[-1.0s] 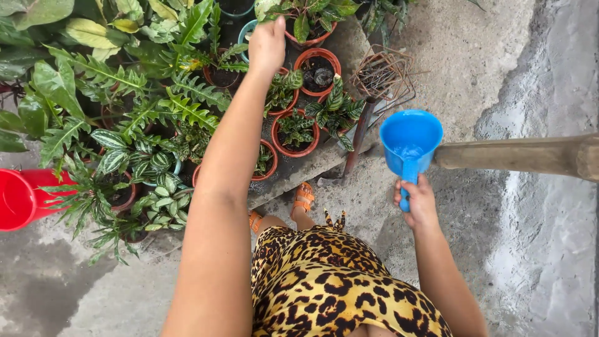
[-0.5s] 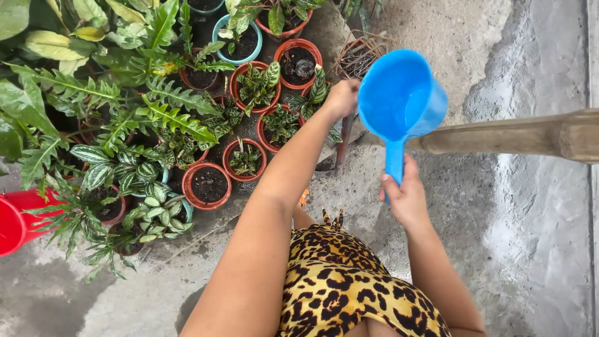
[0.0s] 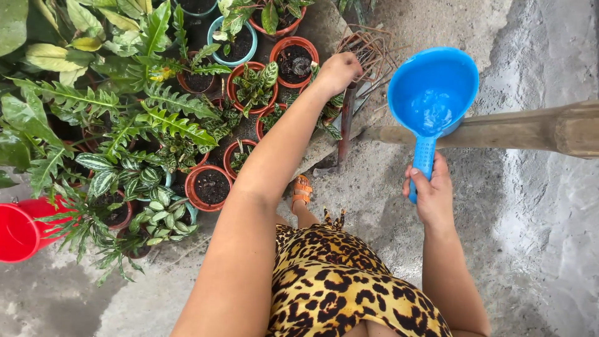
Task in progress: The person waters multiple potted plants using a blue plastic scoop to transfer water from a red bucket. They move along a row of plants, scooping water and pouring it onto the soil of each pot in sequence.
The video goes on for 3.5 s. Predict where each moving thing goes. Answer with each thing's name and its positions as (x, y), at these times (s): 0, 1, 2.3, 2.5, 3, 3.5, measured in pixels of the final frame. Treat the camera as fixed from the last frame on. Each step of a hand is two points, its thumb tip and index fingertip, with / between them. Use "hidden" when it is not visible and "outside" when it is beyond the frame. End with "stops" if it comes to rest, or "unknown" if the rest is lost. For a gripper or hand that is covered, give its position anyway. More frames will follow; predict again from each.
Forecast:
blue plastic scoop: (432, 98) (386, 124) (142, 245) (127, 263) (35, 262) outside
left hand: (357, 70)/(362, 76) (283, 123)/(294, 117) outside outside outside outside
right hand: (414, 169)/(421, 151) (376, 168)/(382, 158) (184, 268)/(183, 261) (161, 274)/(162, 269) (68, 265)/(72, 265) outside

